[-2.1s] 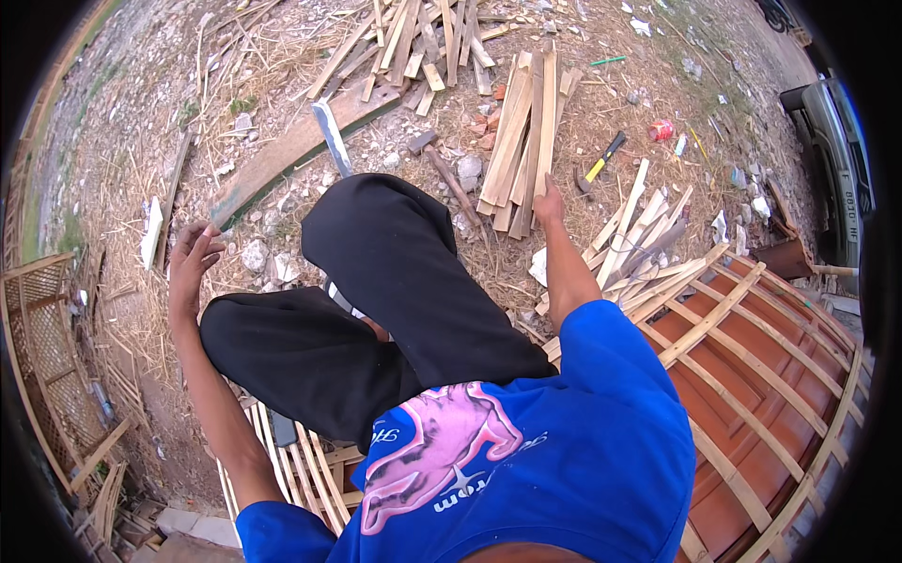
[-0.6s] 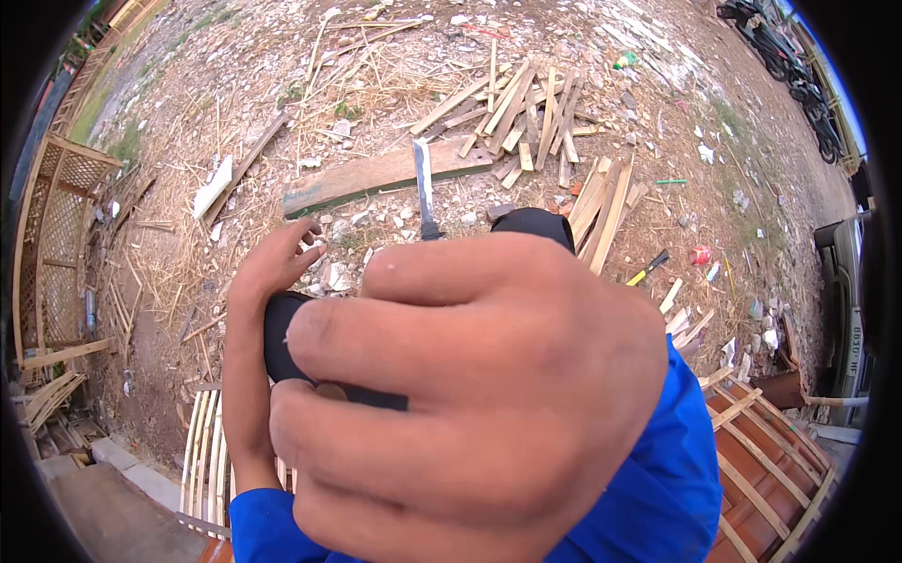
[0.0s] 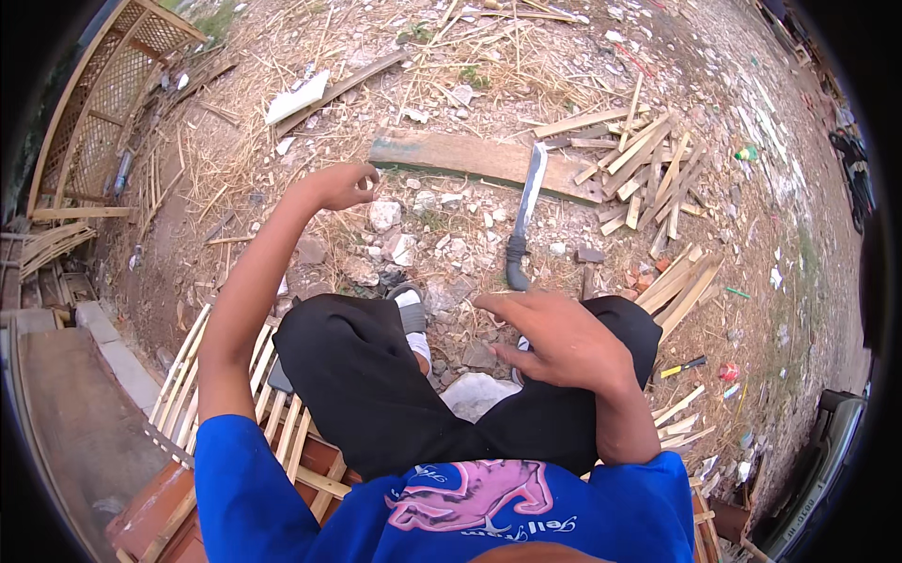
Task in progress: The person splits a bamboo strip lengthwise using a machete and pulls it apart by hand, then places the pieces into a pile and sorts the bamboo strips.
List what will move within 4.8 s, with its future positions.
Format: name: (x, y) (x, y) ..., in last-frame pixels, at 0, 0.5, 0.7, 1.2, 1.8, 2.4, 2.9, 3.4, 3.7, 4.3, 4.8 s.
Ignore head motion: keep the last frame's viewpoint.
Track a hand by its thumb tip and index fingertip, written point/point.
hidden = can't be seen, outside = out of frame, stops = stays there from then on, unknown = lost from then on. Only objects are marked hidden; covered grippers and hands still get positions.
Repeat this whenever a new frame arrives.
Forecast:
wide brown split bamboo piece: (340, 89) (340, 89) (340, 89) (352, 82) (367, 76) (377, 11) outside (524, 143) (492, 181) (456, 185) (525, 140)
left hand: (374, 195)/(372, 179) (375, 138)/(370, 130) (381, 111)/(370, 106) (372, 95)/(359, 86) (382, 92)/(363, 80) (382, 13)/(350, 6) outside (301, 144)/(271, 144) (374, 136)/(359, 92) (553, 225)/(564, 189) (540, 158)/(521, 130)
right hand: (496, 350)/(481, 301) (478, 171)/(478, 141) (451, 170)/(460, 142) (448, 168)/(456, 142) (448, 170)/(454, 144) (445, 82)/(459, 76) (495, 110)/(518, 65) (570, 184)/(590, 180) (501, 204)/(528, 207) (528, 169)/(524, 176) (538, 134)/(547, 139)

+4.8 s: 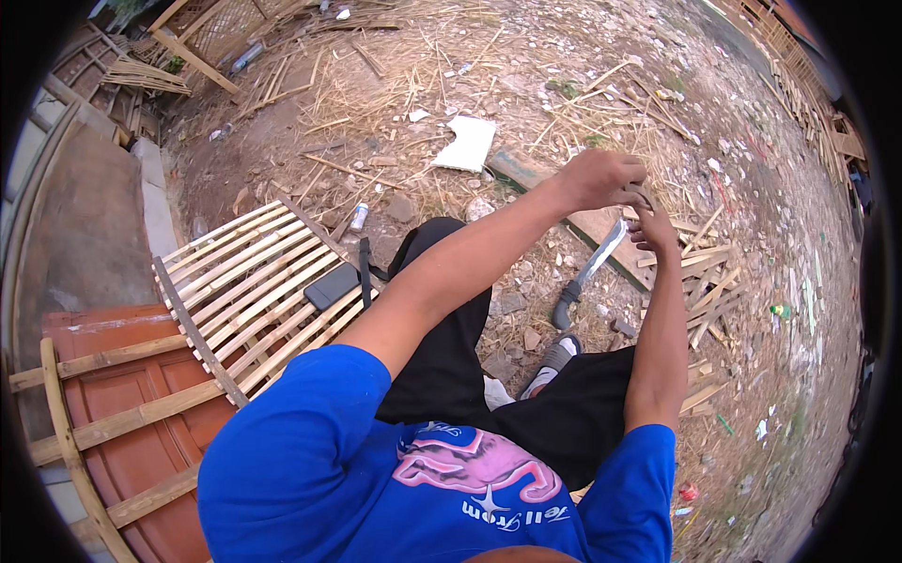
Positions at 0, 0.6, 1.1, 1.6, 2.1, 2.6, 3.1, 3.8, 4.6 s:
wide brown split bamboo piece: (631, 194) (592, 153) (596, 148) (607, 165) (633, 201) (640, 208) (644, 204) (647, 201) (651, 201)
machete with black handle: (589, 270) (590, 268) (587, 269) (651, 224) (701, 221) stops
left hand: (640, 207)/(635, 183) (610, 142)/(605, 124) (613, 139)/(609, 124) (627, 158)/(626, 139) (662, 183)/(639, 167) (666, 194)/(655, 173) (670, 193)/(656, 171) (659, 199)/(657, 182) (663, 196)/(659, 181)
right hand: (632, 202)/(635, 211) (550, 303)/(574, 305) (551, 299)/(573, 301) (613, 238)/(618, 247) (642, 267)/(654, 258) (631, 257)/(642, 249) (636, 249)/(646, 241) (639, 246)/(651, 240) (640, 242)/(653, 238)

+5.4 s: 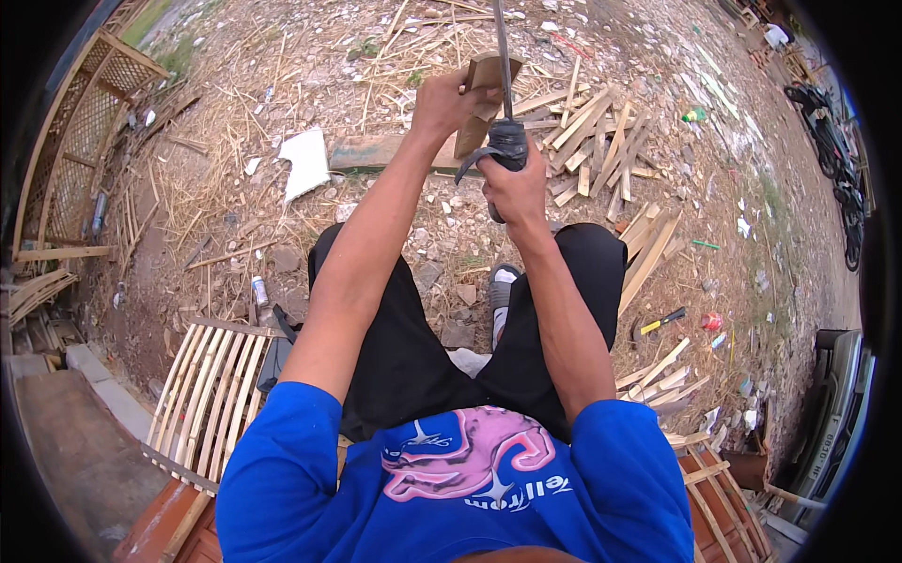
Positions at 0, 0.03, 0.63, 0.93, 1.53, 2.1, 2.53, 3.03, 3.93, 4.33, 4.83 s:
wide brown split bamboo piece: (482, 107) (482, 107) (479, 104) (481, 103) (494, 89) (488, 111) (496, 102) (499, 110) (491, 115) (499, 98) (504, 133)
machete with black handle: (507, 104) (508, 104) (503, 101) (504, 101) (525, 88) (515, 104) (525, 101) (527, 108) (529, 120) (536, 97) (532, 121)
left hand: (492, 93)/(479, 80) (492, 93)/(479, 80) (489, 93)/(477, 81) (487, 93)/(477, 81) (506, 84)/(490, 65) (509, 96)/(502, 85) (503, 121)/(490, 91) (508, 110)/(499, 94) (506, 113)/(492, 107) (516, 91)/(508, 82) (520, 128)/(506, 116)
right hand: (479, 157)/(492, 145) (479, 157)/(492, 145) (476, 156)/(489, 144) (476, 154)/(489, 144) (491, 144)/(501, 134) (488, 157)/(498, 148) (496, 152)/(502, 145) (496, 162)/(503, 158) (510, 179)/(514, 172) (512, 152)/(518, 143) (503, 163)/(513, 162)

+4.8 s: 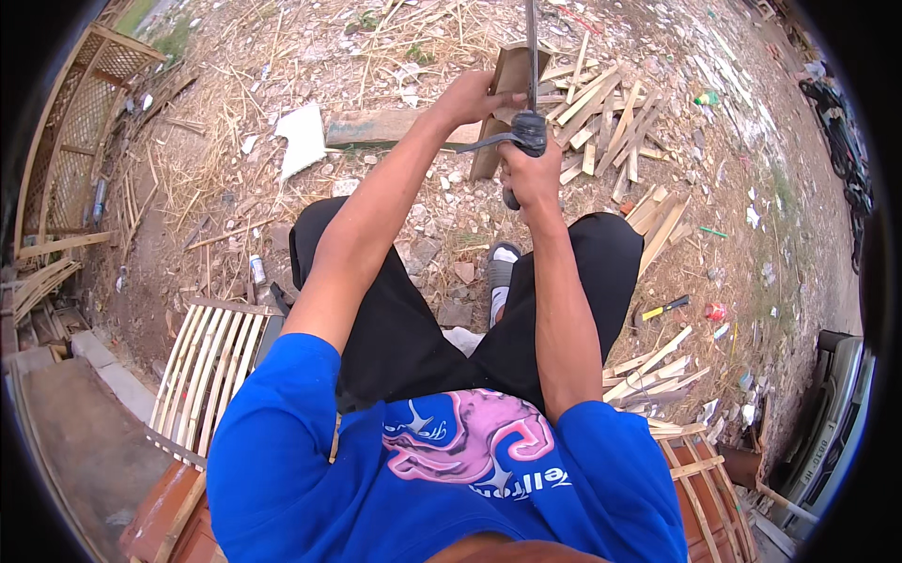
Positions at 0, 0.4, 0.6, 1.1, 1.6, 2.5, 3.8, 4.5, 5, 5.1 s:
wide brown split bamboo piece: (505, 107) (506, 94) (503, 72) (505, 74) (508, 67) (517, 52) (511, 70) (505, 67) (522, 39) (530, 11)
machete with black handle: (533, 96) (537, 84) (580, 56) (536, 79) (540, 80) (544, 52) (533, 72) (527, 76) (547, 53) (581, 26)
left hand: (522, 103)/(508, 89) (519, 94)/(507, 78) (529, 54)/(515, 39) (513, 74)/(504, 59) (508, 86)/(490, 49) (507, 47)/(507, 44) (506, 109)/(482, 68) (506, 102)/(470, 73) (490, 23)/(524, 26) outside
right hand: (501, 140)/(512, 138) (504, 133)/(516, 132) (526, 107)/(539, 112) (499, 121)/(508, 114) (512, 123)/(524, 120) (511, 108)/(521, 100) (498, 113)/(507, 106) (500, 115)/(509, 105) (505, 99)/(518, 85) (515, 83)/(531, 67)

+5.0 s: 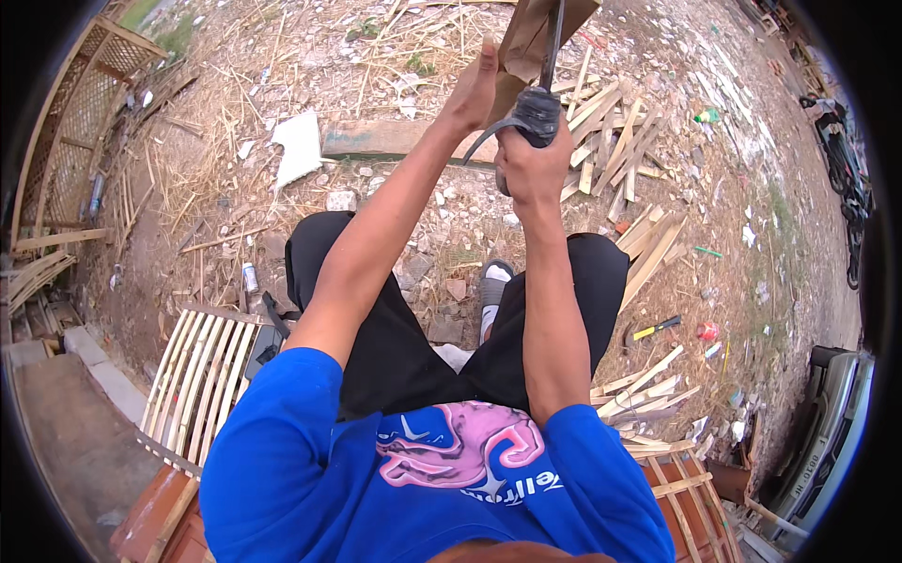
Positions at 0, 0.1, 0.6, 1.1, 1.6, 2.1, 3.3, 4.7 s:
wide brown split bamboo piece: (521, 59) (531, 31) (520, 85) (544, 68) (520, 90) (484, 102) (516, 78) (512, 36)
machete with black handle: (547, 76) (584, 50) (534, 103) (563, 83) (540, 110) (496, 117) (536, 88) (590, 35)
left hand: (489, 43)/(525, 44) (504, 8)/(547, 7) (464, 77)/(480, 81) (503, 54)/(524, 64) (457, 107)/(461, 112) (452, 111)/(473, 121) (434, 106)/(443, 111) (485, 25)/(517, 30)
right hand: (501, 124)/(516, 108) (512, 109)/(530, 92) (501, 148)/(508, 141) (518, 128)/(529, 126) (506, 146)/(516, 144) (471, 165)/(482, 157) (505, 123)/(515, 125) (537, 62)/(546, 69)

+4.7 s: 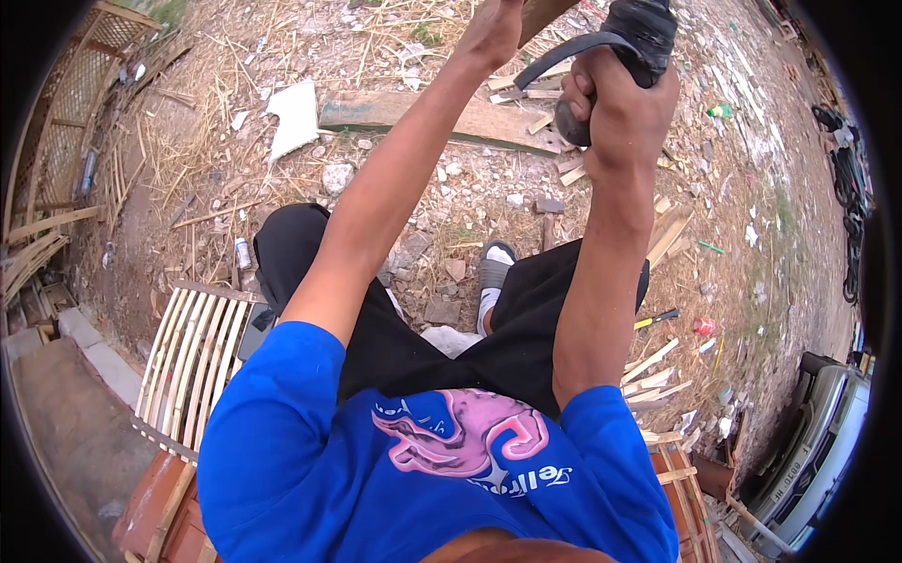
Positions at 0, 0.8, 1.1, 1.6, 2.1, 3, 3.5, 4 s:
wide brown split bamboo piece: (543, 14) (543, 12) (527, 57) (552, 12) (527, 48) (518, 38) (433, 27) (540, 64)
machete with black handle: (637, 28) (616, 11) (539, 82) (613, 18) (532, 77) (526, 66) (442, 83) (533, 108)
left hand: outside/(543, 7) (501, 2)/(539, 8) (455, 105)/(459, 108) outside/(548, 2) (448, 86)/(456, 88) (452, 79)/(460, 78) (449, 107)/(457, 110) unknown
right hand: (574, 47)/(583, 57) (560, 50)/(566, 58) (506, 119)/(514, 117) (555, 57)/(566, 66) (504, 117)/(511, 117) (504, 111)/(511, 110) (502, 131)/(513, 127) (497, 140)/(504, 132)

